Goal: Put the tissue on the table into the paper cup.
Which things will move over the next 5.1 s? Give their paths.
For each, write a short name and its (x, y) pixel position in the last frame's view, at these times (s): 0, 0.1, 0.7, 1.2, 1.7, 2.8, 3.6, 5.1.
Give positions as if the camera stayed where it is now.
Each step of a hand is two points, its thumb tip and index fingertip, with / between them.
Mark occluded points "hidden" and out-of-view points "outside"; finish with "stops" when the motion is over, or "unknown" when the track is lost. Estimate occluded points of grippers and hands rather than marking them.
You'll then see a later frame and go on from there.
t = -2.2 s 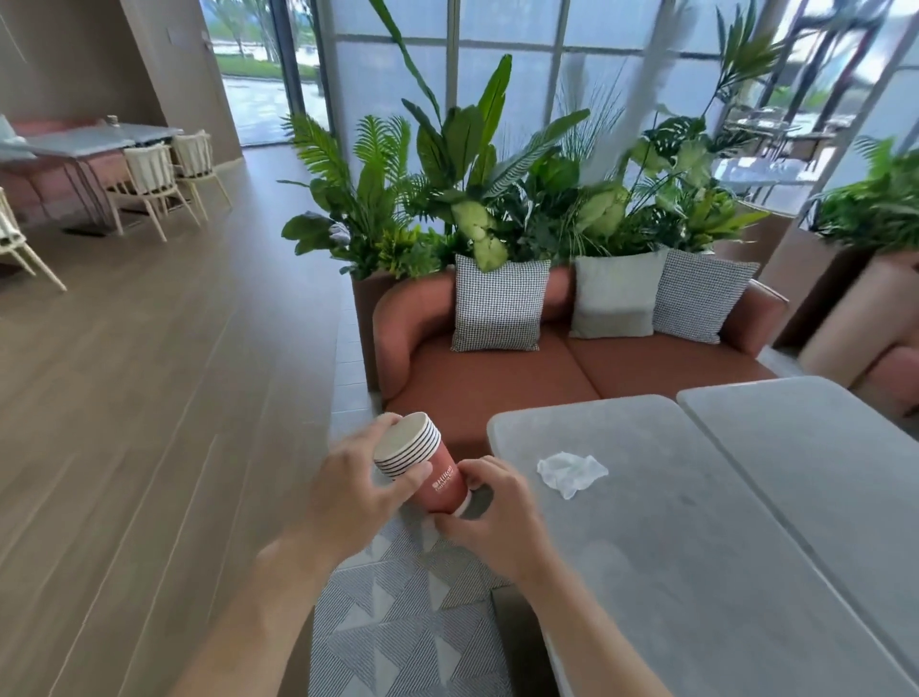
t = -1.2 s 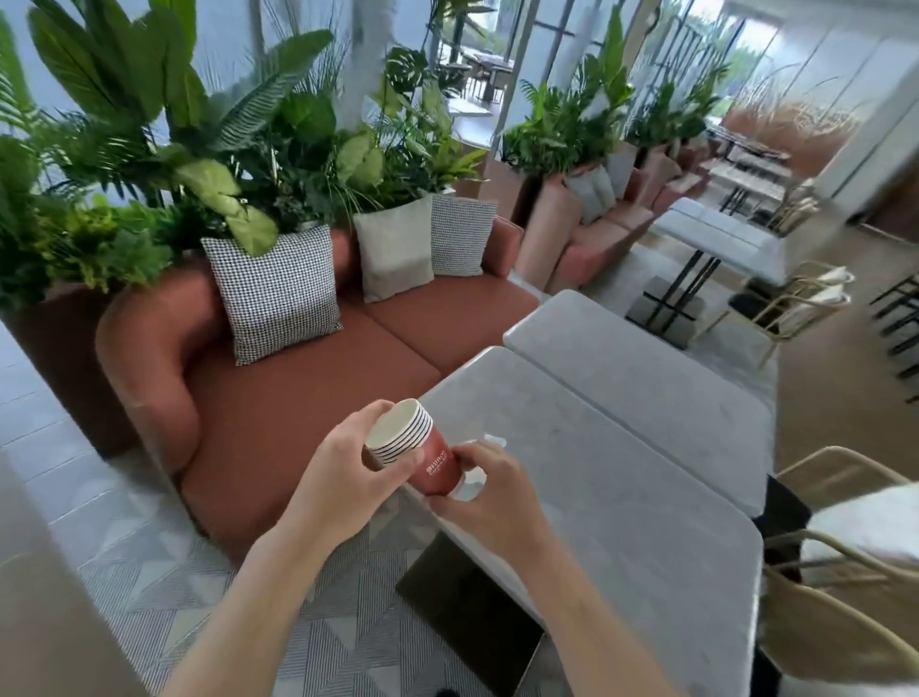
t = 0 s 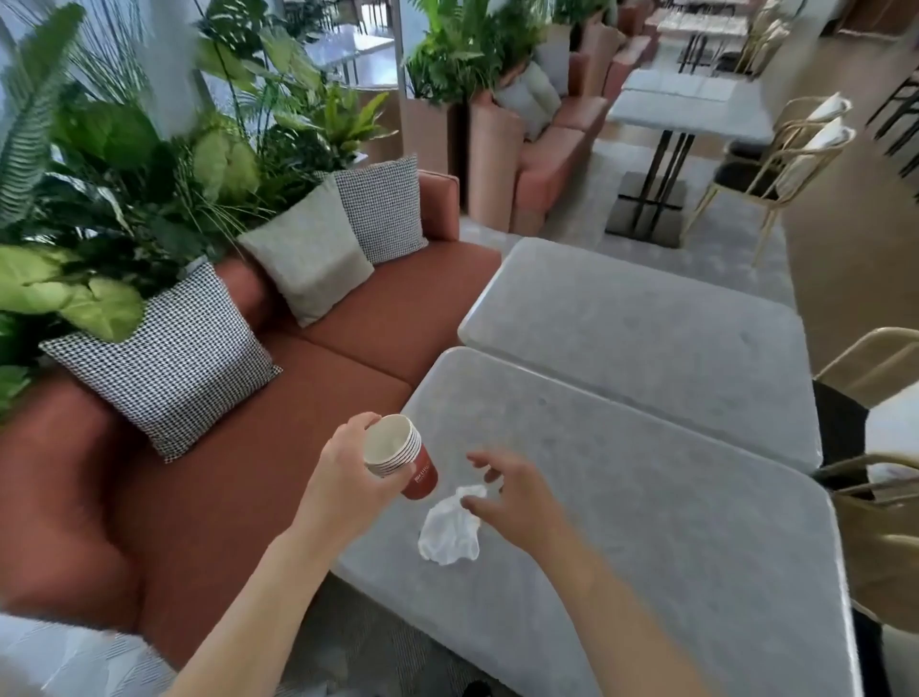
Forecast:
stack of red paper cups: (401, 457) (404, 449) (368, 449) (382, 486) (416, 512) (550, 578) (558, 596) (557, 595)
crumpled white tissue: (451, 529) (451, 529) (451, 529) (443, 552) (485, 555) (554, 582) (561, 593) (556, 596)
left hand: (412, 470)/(383, 418) (414, 463)/(389, 414) (376, 463)/(361, 424) (390, 507)/(379, 464) (431, 534)/(415, 488) (558, 600)/(564, 564) (562, 628)/(567, 573) (560, 626)/(564, 573)
right hand: (464, 502)/(467, 456) (469, 497)/(474, 455) (424, 513)/(437, 472) (449, 550)/(450, 525) (491, 546)/(490, 535) (559, 603)/(554, 593) (591, 653)/(568, 608) (584, 676)/(561, 616)

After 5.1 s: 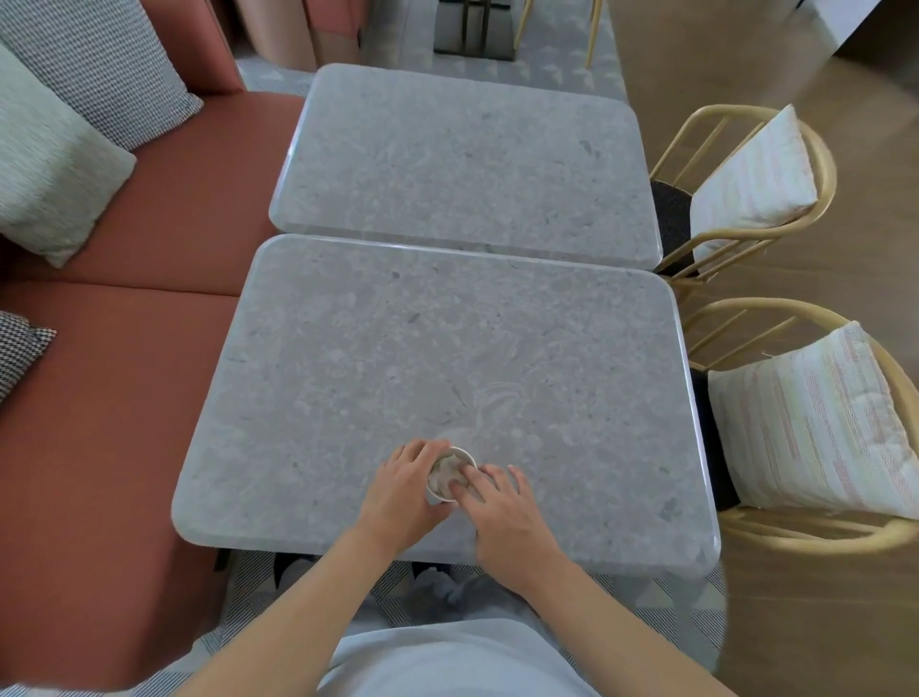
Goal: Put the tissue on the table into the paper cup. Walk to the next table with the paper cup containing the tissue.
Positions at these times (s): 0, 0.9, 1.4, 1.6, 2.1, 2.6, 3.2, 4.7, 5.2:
stack of red paper cups: (448, 476) outside outside hidden hidden hidden hidden hidden hidden
crumpled white tissue: (449, 473) outside hidden hidden hidden hidden hidden hidden hidden
left hand: (457, 502)/(450, 452) outside unknown
right hand: (488, 534)/(456, 491) (87, 582)/(16, 513) outside outside unknown

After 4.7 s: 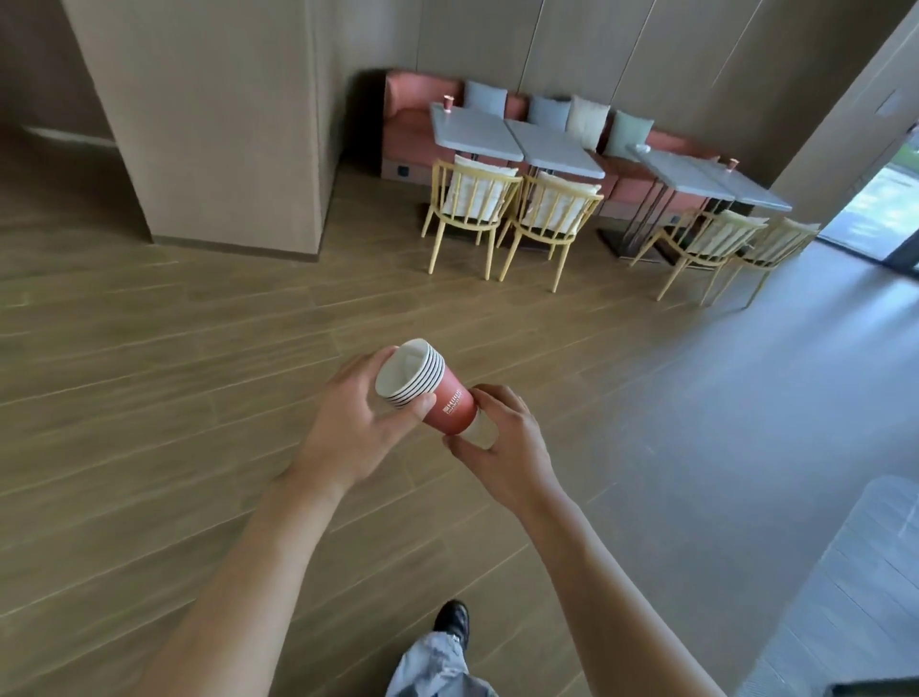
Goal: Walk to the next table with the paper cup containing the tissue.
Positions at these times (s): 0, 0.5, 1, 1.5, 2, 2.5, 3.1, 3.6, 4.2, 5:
stack of red paper cups: (427, 387) (482, 276) (523, 254) (514, 219) (458, 155) (452, 141) (487, 124) (486, 114) (441, 83) (418, 70)
crumpled white tissue: (405, 372) (474, 257) (520, 236) (509, 203) (451, 140) (446, 126) (484, 111) (482, 102) (437, 70) (414, 60)
left hand: (431, 400)/(416, 360) (493, 274)/(476, 246) (536, 250)/(518, 231) (521, 209)/(505, 198) (461, 143)/(451, 137) (456, 130)/(447, 124) (492, 117)/(482, 109) (488, 106)/(482, 100) (442, 74)/(439, 69) (420, 65)/(415, 59)
right hand: (445, 438)/(457, 398) (493, 321)/(496, 294) (529, 293)/(532, 274) (516, 250)/(525, 236) (462, 183)/(471, 172) (458, 167)/(464, 157) (492, 145)/(496, 136) (488, 133)/(493, 128) (445, 102)/(450, 97) (424, 87)/(426, 81)

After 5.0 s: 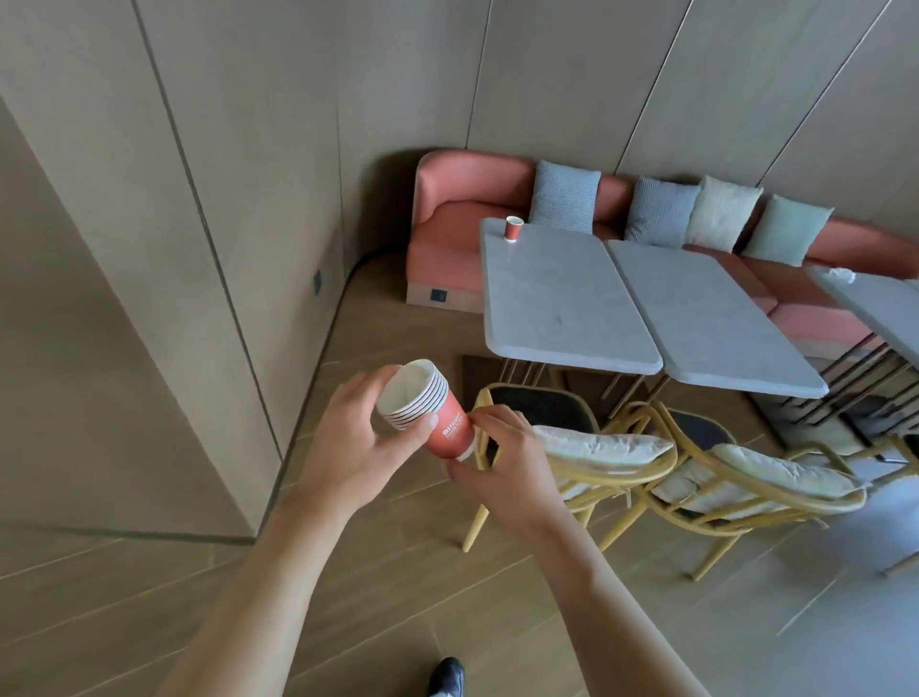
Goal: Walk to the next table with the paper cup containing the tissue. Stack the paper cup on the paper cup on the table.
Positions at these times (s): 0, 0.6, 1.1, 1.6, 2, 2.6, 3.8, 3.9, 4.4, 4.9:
stack of red paper cups: (427, 408) (517, 310) (539, 263) (498, 210) (442, 175) (438, 151) (501, 120) (493, 115) (485, 140) (501, 142)
crumpled white tissue: (408, 389) (509, 292) (533, 245) (491, 192) (434, 157) (432, 138) (499, 114) (491, 109) (484, 137) (501, 140)
left hand: (430, 416)/(414, 373) (525, 307)/(509, 284) (543, 254)/(538, 238) (498, 198)/(497, 191) (443, 162)/(439, 155) (440, 142)/(431, 136) (501, 116)/(505, 119) (493, 111)/(496, 113) (485, 137)/(486, 138) (500, 145)/(506, 140)
right hand: (446, 461)/(458, 421) (525, 351)/(534, 328) (540, 296)/(555, 280) (498, 242)/(514, 231) (446, 205)/(459, 193) (444, 172)/(451, 166) (503, 157)/(521, 153) (501, 155)/(518, 152) (496, 168)/(509, 163) (507, 186)/(526, 184)

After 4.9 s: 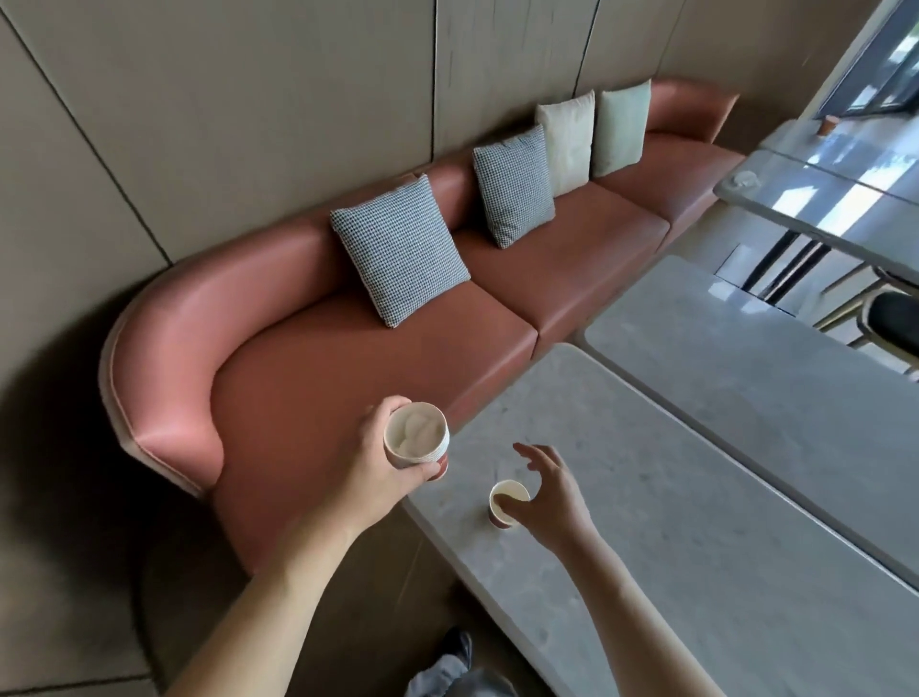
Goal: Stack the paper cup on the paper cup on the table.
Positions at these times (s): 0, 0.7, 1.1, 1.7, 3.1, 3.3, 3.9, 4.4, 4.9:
stack of red paper cups: (419, 438) (479, 365) (501, 392) (512, 475) (538, 542) (539, 536) (604, 567) (585, 558) (569, 555)
crumpled white tissue: (416, 433) (480, 361) (503, 389) (511, 472) (535, 534) (535, 527) (600, 554) (580, 546) (572, 547)
single red paper cup: (507, 504) (507, 504) (506, 505) (546, 542) (565, 580) (565, 580) (567, 586) (562, 578) (559, 580)
left hand: (441, 469)/(417, 411) (484, 394)/(485, 346) (497, 416)/(514, 376) (508, 502)/(521, 459) (525, 568)/(540, 523) (529, 560)/(542, 515) (596, 596)/(606, 536) (577, 584)/(585, 532) (570, 585)/(575, 537)
right hand: (494, 503)/(512, 447) (501, 498)/(518, 448) (483, 513)/(515, 468) (524, 538)/(567, 532) (554, 598)/(592, 593) (553, 608)/(597, 587) (555, 604)/(593, 581) (554, 591)/(584, 578) (554, 589)/(581, 580)

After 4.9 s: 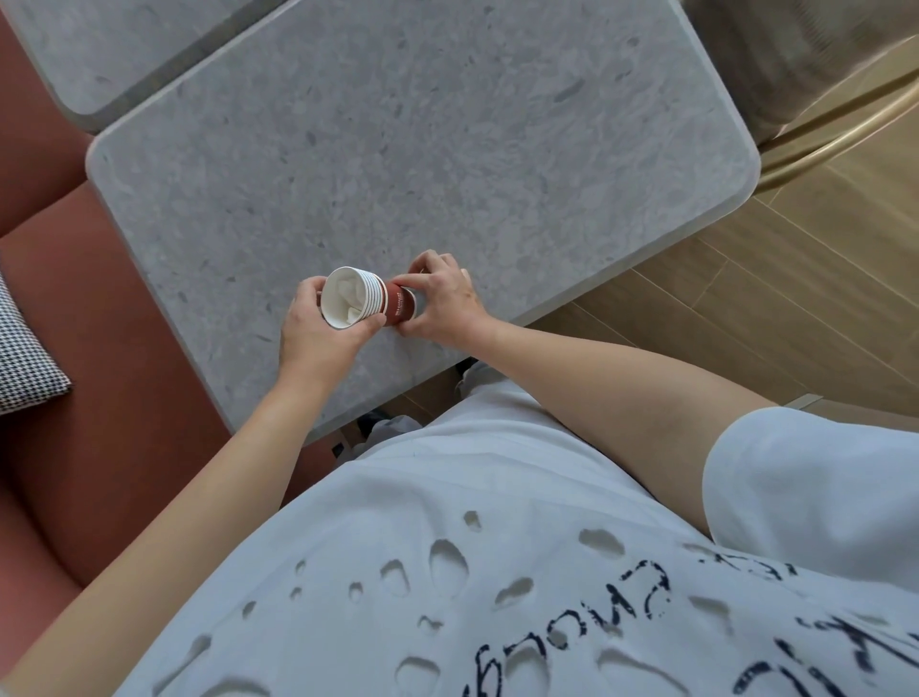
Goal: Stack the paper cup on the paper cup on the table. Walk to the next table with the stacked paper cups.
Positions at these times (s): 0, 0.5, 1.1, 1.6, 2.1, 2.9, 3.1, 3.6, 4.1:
stack of red paper cups: (359, 299) (373, 296) (387, 261) (425, 204) (739, 178) outside hidden hidden hidden
crumpled white tissue: (345, 299) (365, 294) (370, 259) (392, 192) (727, 122) hidden hidden hidden hidden
single red paper cup: (396, 303) (405, 307) (418, 289) (460, 279) (746, 311) outside outside outside hidden
left hand: (383, 318)/(337, 288) (395, 321)/(363, 292) (402, 299)/(383, 256) (409, 289)/(399, 118) (708, 329)/outside unknown
right hand: (393, 325)/(396, 285) (393, 326)/(395, 289) (404, 310)/(422, 266) (448, 299)/(496, 239) (673, 340)/(825, 263) outside outside outside unknown

